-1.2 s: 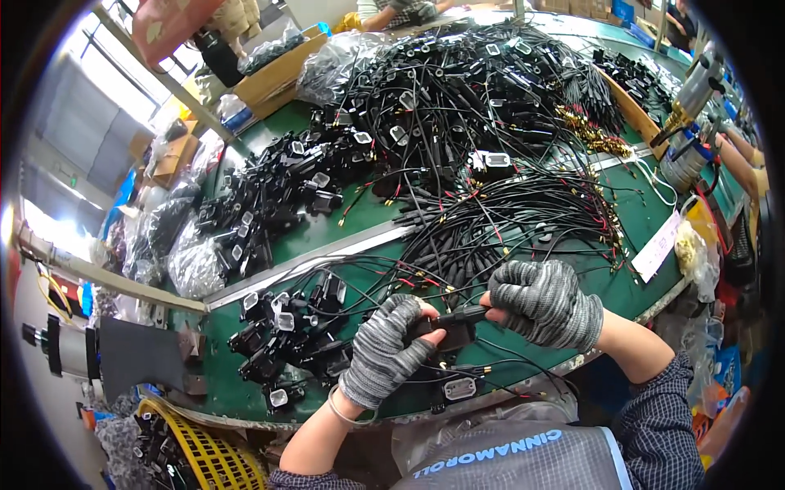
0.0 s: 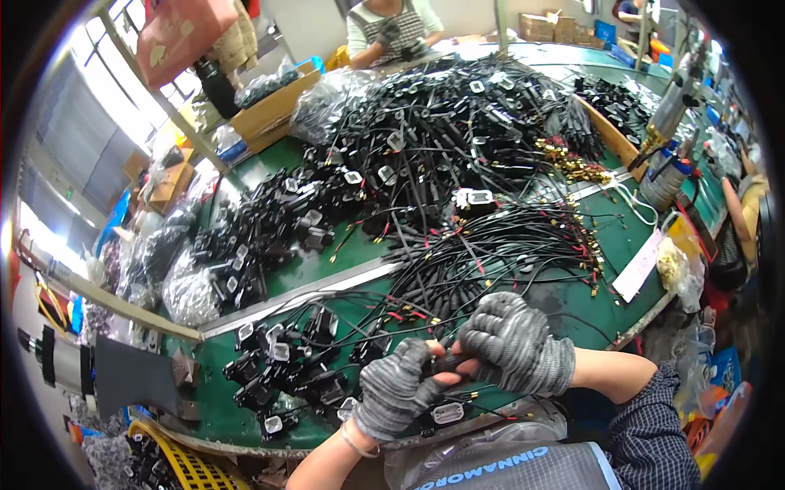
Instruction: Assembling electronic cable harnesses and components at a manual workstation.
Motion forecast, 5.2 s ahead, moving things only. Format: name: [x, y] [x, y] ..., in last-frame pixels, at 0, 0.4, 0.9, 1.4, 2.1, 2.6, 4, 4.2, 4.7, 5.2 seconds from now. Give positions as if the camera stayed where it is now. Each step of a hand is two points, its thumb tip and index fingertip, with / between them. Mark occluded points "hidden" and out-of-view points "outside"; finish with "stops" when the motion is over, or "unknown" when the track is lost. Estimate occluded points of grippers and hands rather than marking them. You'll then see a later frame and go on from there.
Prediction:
black sleeved cable with brass terminals: [464, 358] [462, 356] [460, 350] [445, 349] [452, 332] [463, 325] stops
black sleeved cable with brass terminals: hidden hidden hidden hidden hidden hidden [456, 338] [456, 352] [450, 352] [446, 356]
left hand: [454, 374]/[438, 346] [462, 375]/[441, 339] [454, 363]/[444, 342] [438, 365]/[428, 345] [233, 336]/[226, 324] [249, 280]/[255, 271] [422, 363]/[416, 344] [438, 365]/[433, 346] [444, 364]/[437, 352] [439, 362]/[430, 354]
right hand: [462, 368]/[465, 350] [462, 366]/[463, 342] [467, 358]/[467, 339] [448, 359]/[452, 343] [469, 336]/[459, 320] [498, 257]/[501, 248] [469, 348]/[463, 331] [467, 360]/[461, 341] [457, 368]/[451, 345] [453, 360]/[454, 344]

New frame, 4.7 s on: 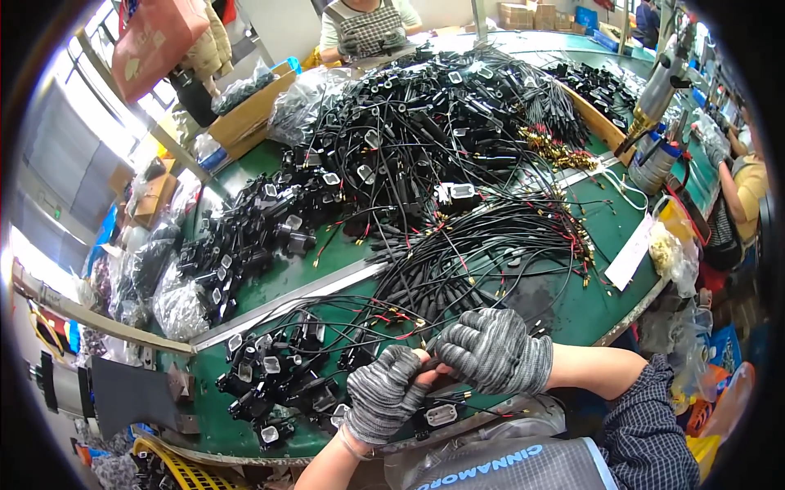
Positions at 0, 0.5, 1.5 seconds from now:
black plastic lamp housing: [422, 365] [419, 371] [333, 392]
black sleeved cable with brass terminals: [438, 358] [433, 362] [368, 366]
left hand: [433, 369]/[425, 357] [428, 367]/[419, 358] [295, 350]/[290, 339]
right hand: [447, 373]/[439, 350] [441, 365]/[441, 348] [479, 419]/[466, 404]

